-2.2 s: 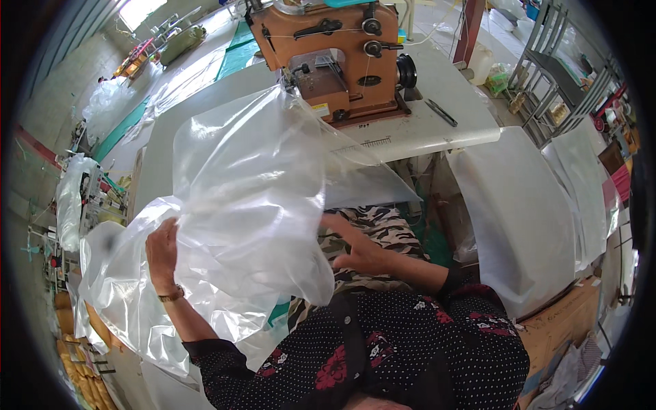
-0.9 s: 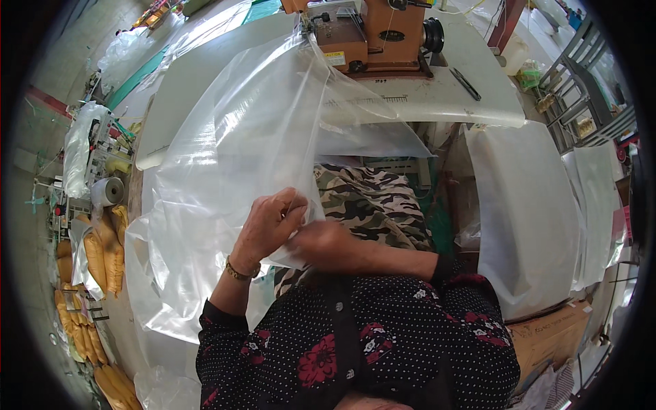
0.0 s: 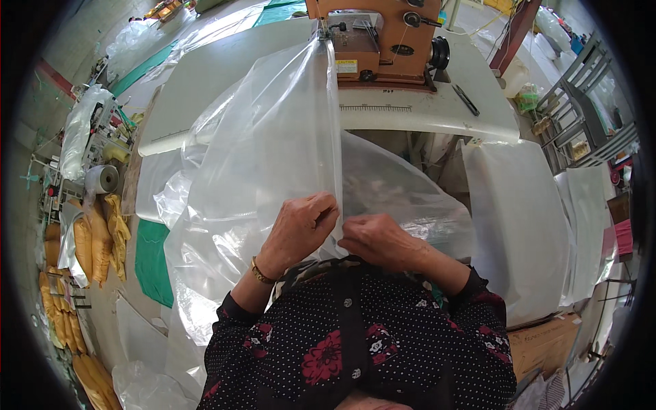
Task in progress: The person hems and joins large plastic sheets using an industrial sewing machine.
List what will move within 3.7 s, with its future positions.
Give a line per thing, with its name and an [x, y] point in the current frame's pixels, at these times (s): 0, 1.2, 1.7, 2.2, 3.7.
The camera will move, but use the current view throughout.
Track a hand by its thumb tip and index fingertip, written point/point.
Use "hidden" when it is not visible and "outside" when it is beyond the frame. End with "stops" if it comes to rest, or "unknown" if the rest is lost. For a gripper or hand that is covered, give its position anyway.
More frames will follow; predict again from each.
large translucent plastic sheet: [261, 174] [229, 124] [218, 158] [232, 192] [225, 195]
left hand: [333, 211]/[329, 210] [249, 184]/[260, 172] [273, 216]/[276, 206] [292, 210]/[293, 205] [286, 207]/[288, 183]
right hand: [343, 244]/[356, 238] [227, 224]/[210, 200] [259, 217]/[253, 199] [317, 207]/[319, 203] [295, 175]/[296, 168]

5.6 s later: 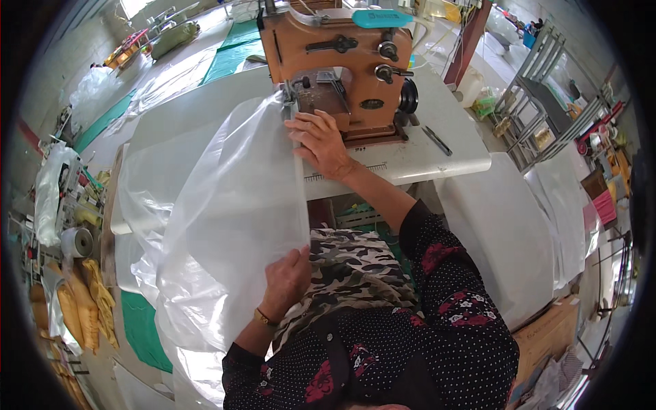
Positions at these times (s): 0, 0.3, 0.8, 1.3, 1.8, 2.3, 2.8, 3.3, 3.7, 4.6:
large translucent plastic sheet: [226, 220] [221, 198] [219, 194] [229, 234] [210, 235] [187, 236] [171, 253] [159, 269] [169, 250] [208, 246]
left hand: [306, 264]/[308, 247] [298, 210]/[300, 206] [298, 152]/[293, 134] [231, 328]/[201, 327] [162, 262]/[141, 248] [231, 322]/[221, 318] [102, 374]/[95, 359] [81, 375]/[70, 356] [69, 334]/[65, 333] [153, 303]/[146, 301]
right hand: [294, 153]/[293, 137] [294, 153]/[291, 137] [300, 141]/[291, 122] [319, 165]/[318, 145] [297, 241]/[299, 228] [238, 247]/[231, 249] [239, 175]/[227, 176] [245, 118]/[229, 99] [175, 281]/[159, 286] [269, 317]/[264, 306]

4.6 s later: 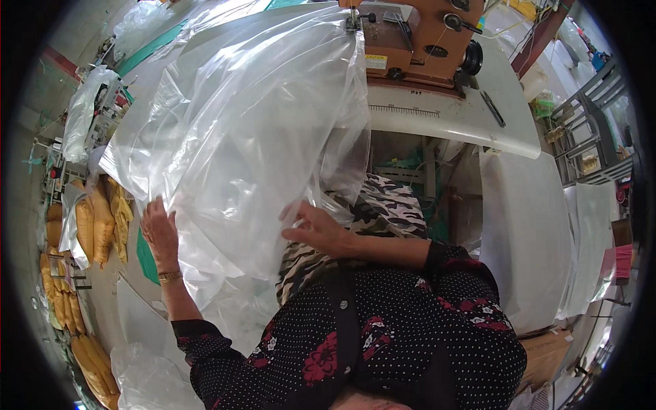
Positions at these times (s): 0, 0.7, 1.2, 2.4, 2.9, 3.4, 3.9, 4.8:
large translucent plastic sheet: [241, 154] [245, 153] [235, 159] [236, 216] [239, 219] [242, 215] [233, 170] [248, 185]
left hand: [168, 205]/[162, 202] [306, 202]/[301, 197] [315, 203]/[314, 199] [280, 266]/[281, 258] [291, 267]/[291, 258] [294, 246]/[293, 256] [255, 269]/[259, 264] [304, 260]/[306, 251]
right hand: [284, 238]/[281, 227] [366, 167]/[372, 164] [327, 239]/[331, 235] [309, 274]/[306, 270] [305, 268]/[300, 263] [305, 273]/[298, 265] [227, 163]/[232, 138] [275, 217]/[259, 195]

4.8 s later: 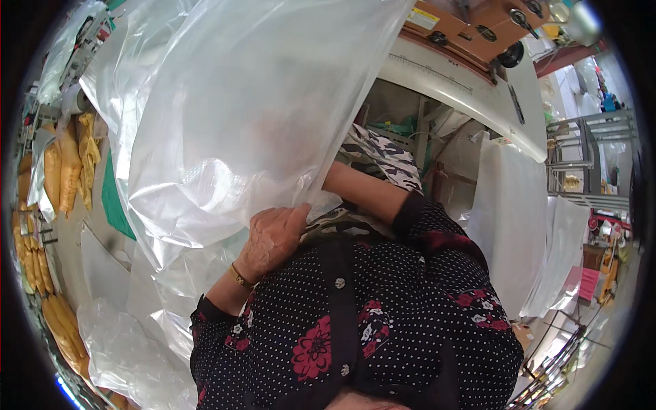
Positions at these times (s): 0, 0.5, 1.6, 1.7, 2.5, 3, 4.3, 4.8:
large translucent plastic sheet: [241, 123] [249, 148] [245, 161] [245, 161] [241, 125] [236, 85] [243, 61] [256, 39]
left hand: [300, 219]/[305, 209] [314, 212]/[312, 218] [303, 220]/[305, 203] [301, 221]/[305, 204] [298, 232]/[315, 196] [290, 217]/[305, 197] [303, 210]/[319, 191] [324, 156]/[342, 133]
right hand: [266, 165]/[251, 136] [341, 188]/[329, 187] [329, 202]/[326, 192] [329, 198]/[326, 188] [335, 194]/[348, 174] [351, 140]/[367, 118] [388, 19]/[383, 30] [389, 11]/[379, 22]

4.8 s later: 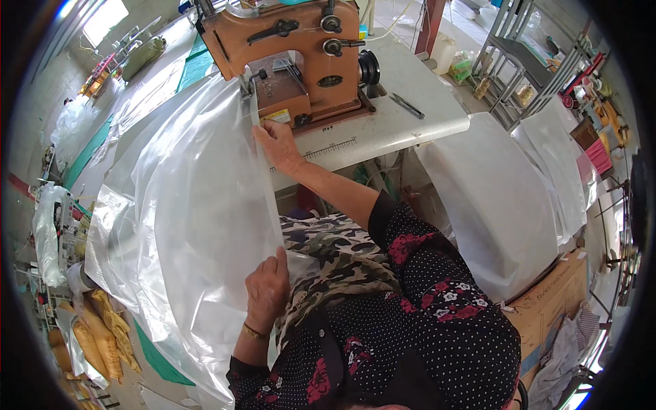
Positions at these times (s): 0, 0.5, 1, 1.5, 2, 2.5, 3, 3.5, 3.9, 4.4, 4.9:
large translucent plastic sheet: [184, 220] [177, 215] [180, 227] [184, 232] [180, 224] [177, 220] [178, 217] [176, 206] [207, 172] [174, 176] [180, 208]
left hand: [279, 272]/[280, 249] [264, 184]/[264, 168] [260, 131]/[257, 134] [266, 148]/[263, 150] [258, 128]/[255, 134] [254, 130]/[251, 133] [253, 124]/[248, 127] [251, 117]/[247, 122] [195, 102]/[195, 98] [183, 138]/[180, 127] [210, 131]/[204, 139]
right hand: [256, 128]/[258, 140] [262, 146]/[253, 151] [265, 130]/[255, 111] [273, 122]/[258, 112] [270, 121]/[256, 108] [267, 127]/[257, 109] [264, 128]/[255, 110] [267, 120]/[260, 103] [257, 128]/[254, 110] [257, 133]/[254, 116] [190, 39]/[182, 17]

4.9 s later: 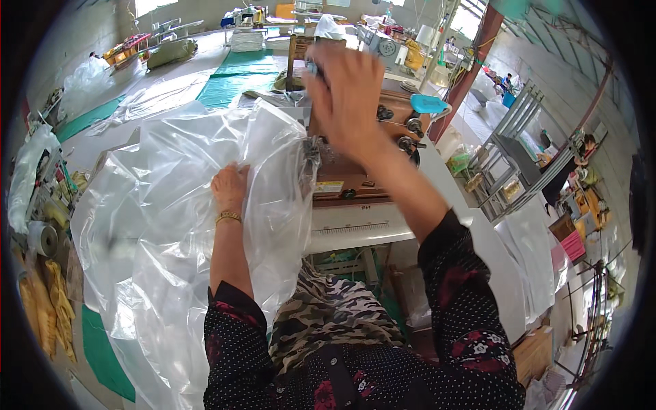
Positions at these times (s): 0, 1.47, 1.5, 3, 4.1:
large translucent plastic sheet: [190, 231] [223, 210] [225, 209] [228, 222] [207, 274]
left hand: [247, 167]/[236, 171] [234, 172]/[238, 174] [236, 172]/[244, 175] [271, 142]/[273, 130] unknown
right hand: [308, 80]/[315, 54] [317, 133]/[320, 117] [317, 147]/[321, 130] [340, 218]/[343, 219] [259, 337]/[246, 335]

